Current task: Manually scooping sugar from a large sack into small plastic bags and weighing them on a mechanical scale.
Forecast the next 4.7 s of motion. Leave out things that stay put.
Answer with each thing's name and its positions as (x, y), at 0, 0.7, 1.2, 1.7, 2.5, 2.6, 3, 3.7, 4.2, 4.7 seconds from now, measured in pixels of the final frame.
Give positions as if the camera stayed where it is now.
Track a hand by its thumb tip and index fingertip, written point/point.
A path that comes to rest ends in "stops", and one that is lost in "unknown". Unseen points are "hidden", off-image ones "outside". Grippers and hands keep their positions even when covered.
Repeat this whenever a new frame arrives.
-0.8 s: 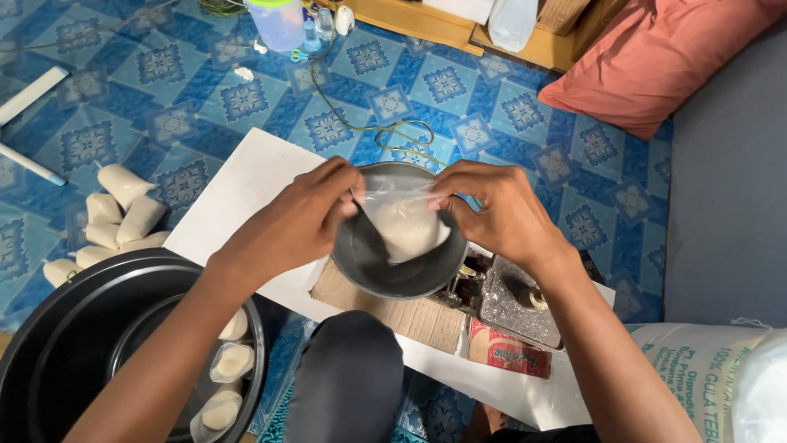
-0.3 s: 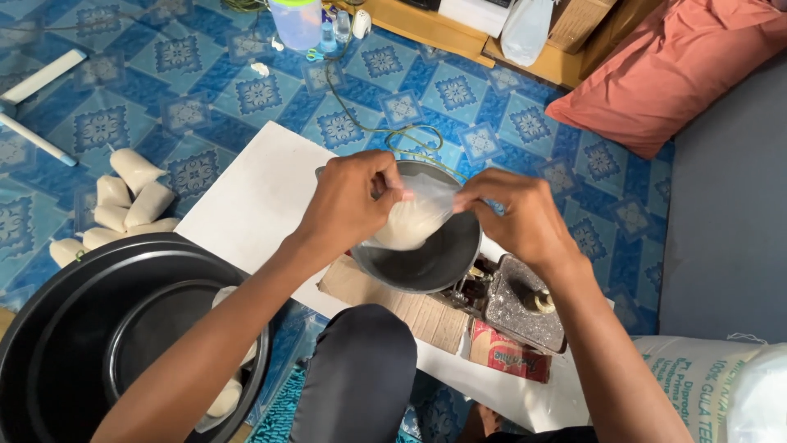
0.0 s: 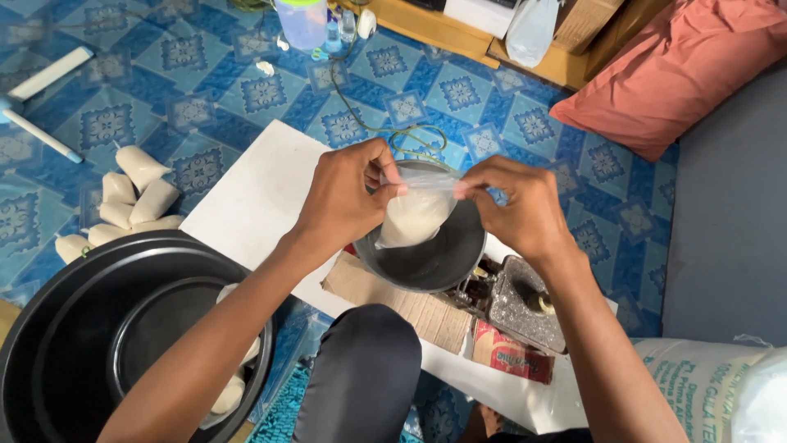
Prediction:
clear plastic bag of sugar: (414, 212) (410, 202) (423, 201) (439, 179) (442, 146) (446, 147) (449, 153) (419, 196) (261, 241) outside
left hand: (400, 186)/(395, 180) (408, 170)/(416, 158) (427, 166)/(430, 147) (429, 228)/(418, 194) (447, 223)/(453, 216) (452, 226)/(454, 221) (444, 235)/(443, 230) (425, 192)/(421, 153) (296, 173)/(293, 179) (8, 401)/outside
right hand: (467, 190)/(456, 192) (460, 183)/(464, 157) (429, 175)/(431, 170) (448, 132)/(455, 133) (459, 90)/(468, 95) (466, 89)/(475, 95) (470, 97)/(482, 106) (444, 151)/(438, 156) (326, 160)/(328, 175) (5, 390)/(6, 396)

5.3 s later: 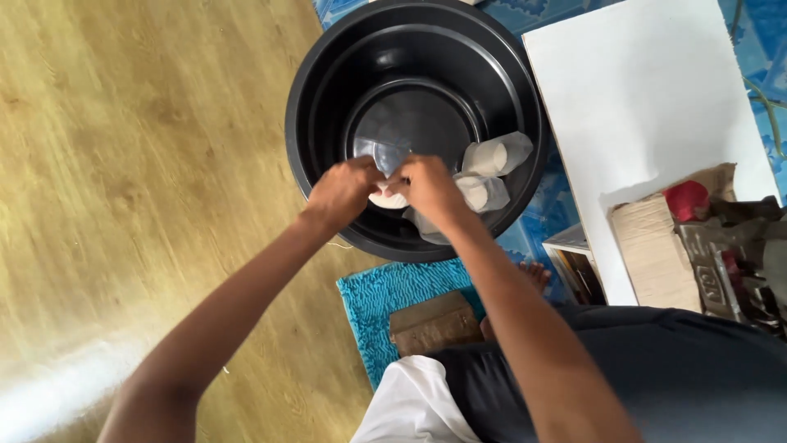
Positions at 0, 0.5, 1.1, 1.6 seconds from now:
clear plastic bag of sugar: (389, 193) (383, 207) (379, 211) (427, 230)
left hand: (374, 191)/(379, 185) (371, 218)/(372, 218) (364, 226)/(375, 204) (493, 161)/(506, 149)
right hand: (387, 190)/(389, 188) (385, 223)/(388, 224) (366, 224)/(379, 210) (499, 157)/(498, 158)

